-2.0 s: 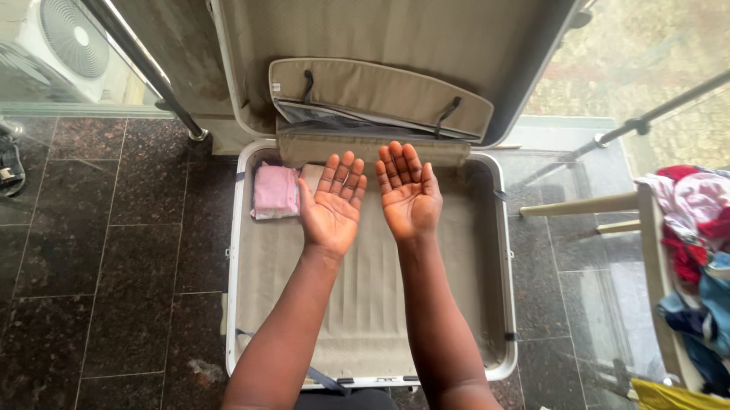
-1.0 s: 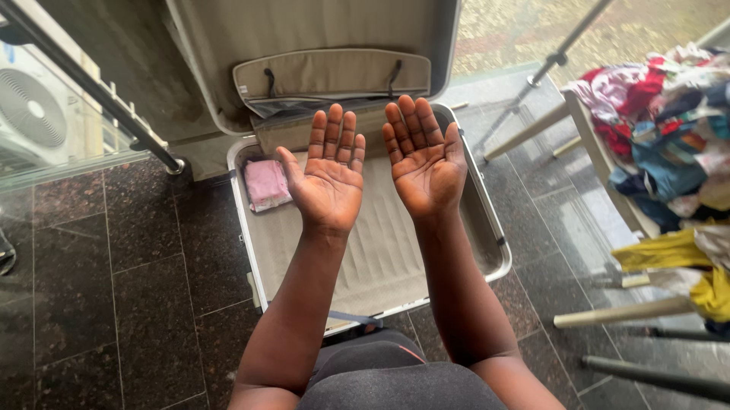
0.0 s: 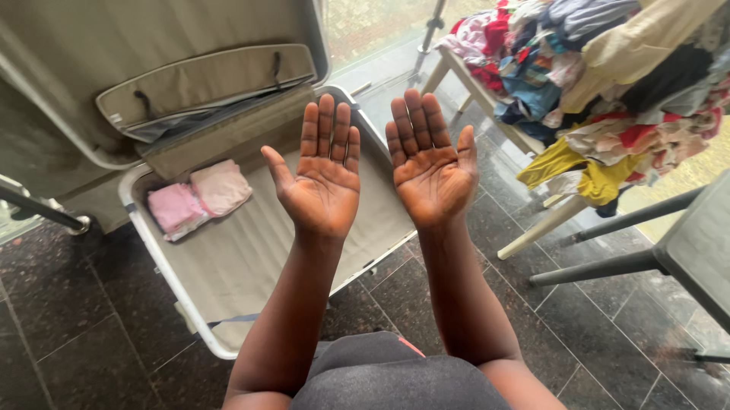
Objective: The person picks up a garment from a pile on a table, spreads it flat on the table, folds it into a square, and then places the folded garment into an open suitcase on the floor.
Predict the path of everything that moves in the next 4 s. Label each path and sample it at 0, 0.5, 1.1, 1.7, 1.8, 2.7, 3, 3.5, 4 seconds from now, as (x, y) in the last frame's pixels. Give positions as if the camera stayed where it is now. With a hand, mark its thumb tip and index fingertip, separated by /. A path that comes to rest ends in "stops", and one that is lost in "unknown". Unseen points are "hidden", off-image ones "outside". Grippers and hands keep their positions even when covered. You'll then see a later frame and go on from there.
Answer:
left hand: (263, 148)/(314, 104) (354, 157)/(406, 116) (516, 166)/(585, 136) (575, 162)/(646, 145) (575, 157)/(647, 142) (673, 145)/outside (701, 149)/outside outside outside
right hand: (472, 126)/(429, 97) (589, 158)/(543, 119) outside outside outside outside outside outside outside

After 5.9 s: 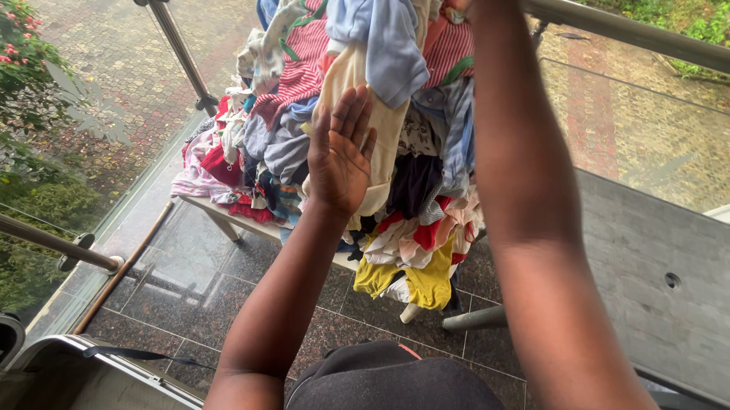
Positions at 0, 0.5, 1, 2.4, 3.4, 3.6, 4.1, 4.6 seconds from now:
light blue footed baby onesie: hidden hidden (512, 171) (623, 379) outside (655, 407) (671, 378) (675, 375)
left hand: (323, 112)/(354, 89) (440, 128)/(431, 112) (413, 114)/(416, 113) (567, 394)/(561, 349) (612, 347)/(603, 340) (593, 342)/(587, 332) (600, 326)/(615, 321) (613, 332)/(629, 329)

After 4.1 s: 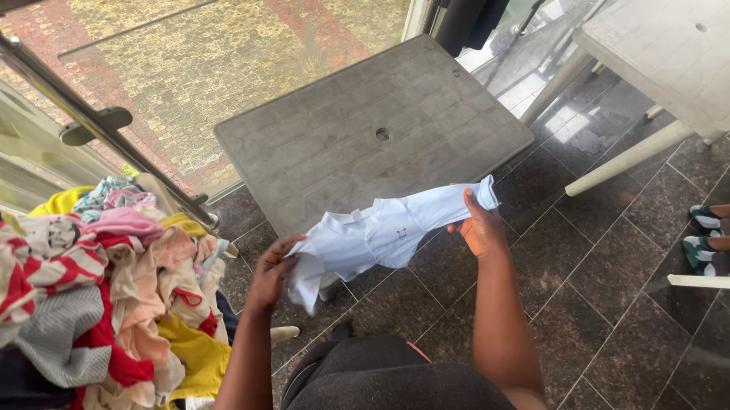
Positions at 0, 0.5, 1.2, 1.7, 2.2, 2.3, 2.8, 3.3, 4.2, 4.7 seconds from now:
light blue footed baby onesie: (367, 237) (375, 224) (382, 195) (371, 185) (351, 175) (350, 176) (351, 183) (358, 184) (366, 187) (371, 80)
left hand: (298, 258)/(303, 240) (312, 248)/(322, 229) (325, 228)/(332, 202) (302, 202)/(309, 187) (336, 210)/(331, 204) (363, 229)/(354, 219) (376, 252)/(373, 252) (328, 213)/(316, 215) (374, 157)/(373, 152) (318, 21)/(327, 27)
right hand: (469, 189)/(456, 188) (462, 157)/(454, 156) (445, 123)/(443, 120) (412, 97)/(408, 97) (387, 174)/(394, 177) (390, 195)/(398, 189) (404, 207)/(405, 208) (401, 197)/(402, 199) (402, 216)/(399, 212) (408, 161)/(408, 162)

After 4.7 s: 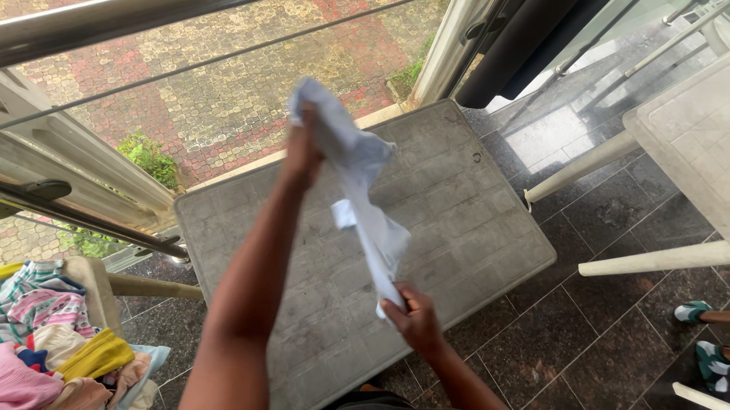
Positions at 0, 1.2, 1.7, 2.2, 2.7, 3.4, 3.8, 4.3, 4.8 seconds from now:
light blue footed baby onesie: (359, 188) (307, 260) (308, 272) (313, 272) stops
left hand: (300, 111)/(317, 106) (291, 339)/(282, 334) (299, 368)/(277, 358) (265, 273)/(260, 264) (277, 223)/(269, 222) (232, 250)/(226, 248) (225, 259)/(213, 252) (217, 268)/(207, 265) (288, 243)/(272, 220)
right hand: (384, 303)/(386, 295) (377, 292)/(381, 287) (384, 317)/(391, 307) (346, 231)/(340, 221) (327, 214)/(329, 210) (370, 202)/(373, 198) (382, 205)/(384, 197) (384, 195)/(387, 186) (320, 217)/(318, 195)

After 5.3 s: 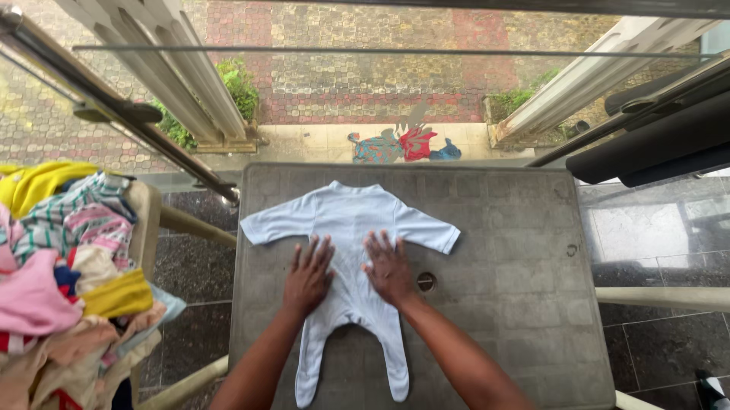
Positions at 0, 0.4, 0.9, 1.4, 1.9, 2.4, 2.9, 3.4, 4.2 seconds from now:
left hand: (330, 271)/(329, 244) (326, 309)/(318, 284) (325, 373)/(313, 342) outside/(281, 407) (290, 401)/(282, 401) (300, 399)/(284, 386) (299, 401)/(289, 385) (293, 393)/(299, 387) (323, 262)/(334, 249)
right hand: (365, 266)/(367, 240) (369, 299)/(374, 273) (378, 369)/(378, 340) (396, 389)/(413, 383) (396, 390)/(400, 382) (403, 383)/(397, 373) (381, 303)/(374, 292) (366, 269)/(374, 252) (376, 309)/(374, 297)

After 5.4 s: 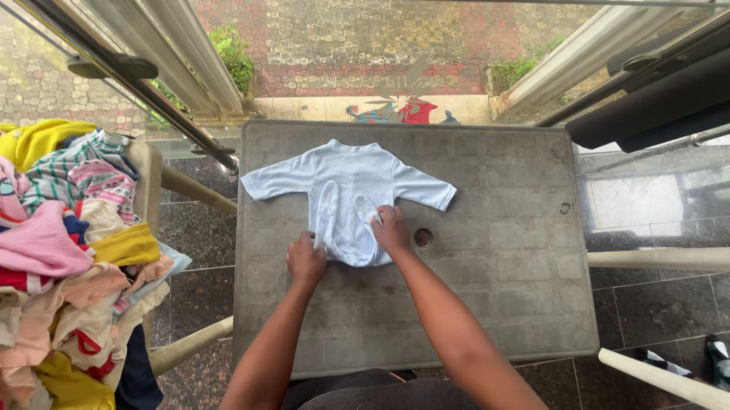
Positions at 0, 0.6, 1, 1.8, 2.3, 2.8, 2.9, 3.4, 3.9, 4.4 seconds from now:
left hand: (322, 248)/(311, 236) (323, 241)/(317, 231) (291, 223)/(286, 219) (339, 222)/(336, 222) (361, 238)/(364, 239) (348, 237)/(345, 230) (341, 234)/(339, 228) (263, 191)/(253, 201) (311, 208)/(308, 198) (320, 254)/(320, 246)
right hand: (373, 219)/(379, 211) (382, 208)/(387, 207) (446, 194)/(475, 193) (383, 201)/(386, 194) (376, 255)/(369, 246) (359, 263)/(367, 238) (356, 267)/(364, 240) (360, 258)/(366, 241) (362, 252)/(365, 240) (340, 262)/(342, 242)

